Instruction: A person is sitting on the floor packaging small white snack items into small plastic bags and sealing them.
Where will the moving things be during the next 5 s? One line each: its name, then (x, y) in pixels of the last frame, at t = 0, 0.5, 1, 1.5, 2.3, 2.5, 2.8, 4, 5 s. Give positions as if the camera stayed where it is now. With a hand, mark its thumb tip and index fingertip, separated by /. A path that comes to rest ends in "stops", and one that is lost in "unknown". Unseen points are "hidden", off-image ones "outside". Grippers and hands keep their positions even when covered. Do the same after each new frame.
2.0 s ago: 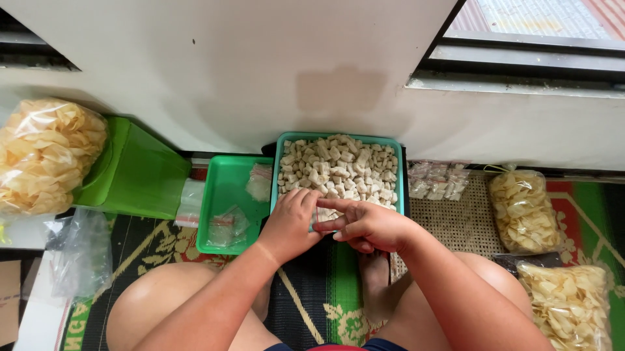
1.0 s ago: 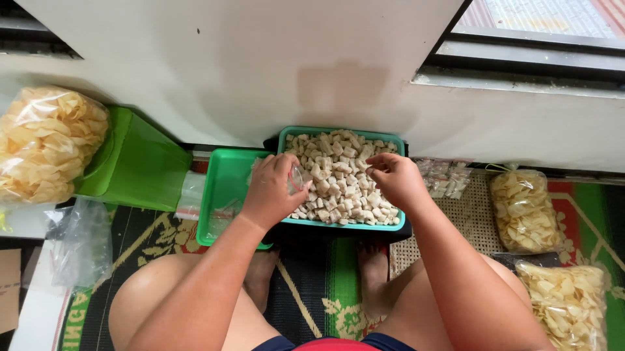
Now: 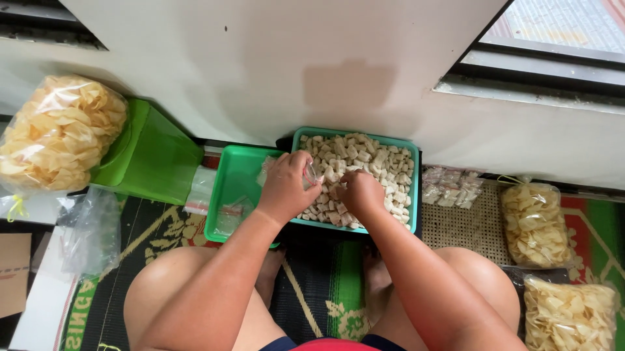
small clear zip bag with red seal: (311, 174) (306, 175) (322, 180) (336, 187) (347, 181) (349, 182) (351, 181) (352, 184) (352, 186)
small white snack piece: hidden (341, 174) (340, 176) (345, 181) (354, 189) (353, 188) (349, 187) (342, 197) (345, 194)
left hand: (319, 183)/(310, 165) (317, 182)/(307, 165) (327, 192)/(319, 173) (349, 217)/(337, 180) (350, 200)/(348, 188) (352, 201)/(348, 187) (353, 199)/(350, 185) (348, 184)/(351, 188) (346, 193)/(349, 187)
right hand: (338, 189)/(343, 182) (344, 174)/(345, 172) (346, 174)/(350, 170) (338, 199)/(335, 192) (362, 189)/(368, 189) (363, 187)/(367, 186) (360, 190)/(360, 186) (365, 200)/(358, 199) (356, 198)/(352, 191)

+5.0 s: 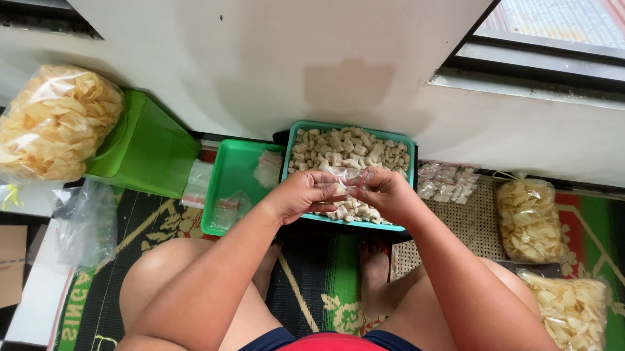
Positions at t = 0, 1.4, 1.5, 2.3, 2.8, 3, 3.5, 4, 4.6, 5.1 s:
small clear zip bag with red seal: (346, 180) (348, 186) (348, 185) (348, 186) (348, 180) (348, 176) (347, 177) (340, 171) (316, 148) (318, 150)
small white snack piece: (339, 188) hidden hidden hidden hidden hidden hidden (327, 176) (300, 155) (305, 158)
left hand: (340, 187)/(343, 182) (341, 186)/(342, 186) (341, 186)/(343, 186) (341, 186)/(341, 190) (339, 189)/(341, 181) (337, 183)/(339, 177) (336, 188)/(339, 178) (330, 177)/(331, 165) (304, 155)/(301, 138) (308, 158)/(305, 138)
right hand: (349, 192)/(346, 185) (342, 195)/(337, 189) (341, 193)/(340, 190) (346, 197)/(342, 191) (352, 192)/(346, 189) (355, 189)/(348, 189) (355, 188)/(347, 187) (352, 182)/(350, 166) (354, 185)/(351, 180) (345, 191)/(346, 183)

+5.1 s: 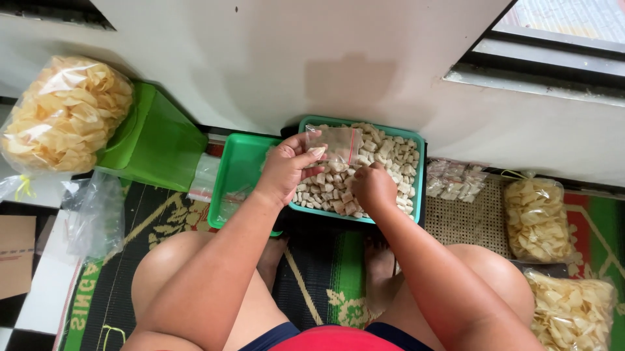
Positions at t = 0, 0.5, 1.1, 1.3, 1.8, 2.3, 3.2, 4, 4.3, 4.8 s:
small clear zip bag with red seal: (332, 144) (329, 144) (334, 145) (339, 149) (350, 154) (352, 157) (351, 159) (353, 163) stops
small white snack piece: (318, 152) (315, 151) (319, 153) (324, 155) (333, 160) (336, 163) (333, 165) (337, 170) (336, 169) hidden
small white snack piece: hidden (350, 174) (368, 150) (367, 153) (367, 157) (360, 153) (345, 153) (339, 156) stops
left hand: (321, 152)/(319, 133) (318, 151)/(316, 133) (323, 152)/(321, 135) (328, 155)/(326, 137) (338, 160)/(337, 141) (342, 163)/(340, 147) (341, 163)/(340, 147) (345, 168)/(344, 149) (344, 168)/(342, 151) (342, 158)/(341, 151)
right hand: (354, 186)/(356, 178) (353, 178)/(354, 170) (371, 156)/(377, 146) (369, 158)/(375, 149) (367, 160)/(375, 153) (368, 159)/(375, 157) (361, 165)/(358, 153) (358, 170)/(352, 172) stops

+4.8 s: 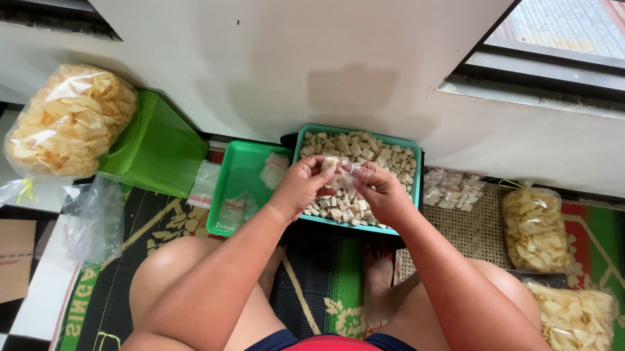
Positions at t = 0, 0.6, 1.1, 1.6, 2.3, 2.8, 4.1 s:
small clear zip bag with red seal: (346, 174) (340, 176) (329, 156) (322, 150) (326, 158) (329, 162) (337, 173)
small white snack piece: hidden hidden (313, 163) (307, 160) (312, 167) (314, 169) (323, 179)
small white snack piece: (329, 164) (327, 165) (307, 148) (302, 145) (307, 152) (310, 154) (321, 163)
small white snack piece: hidden hidden hidden hidden (365, 175) (369, 163) (345, 181)
left hand: (337, 166)/(336, 160) (331, 165)/(333, 164) (312, 147)/(313, 146) (306, 145)/(307, 144) (313, 154)/(312, 150) (316, 156)/(313, 150) (327, 166)/(328, 164)
right hand: (351, 180)/(344, 180) (362, 180)/(352, 170) (373, 169)/(369, 158) (367, 190)/(371, 198) (366, 174)/(370, 172) (371, 162)/(373, 151) (354, 179)/(351, 179)

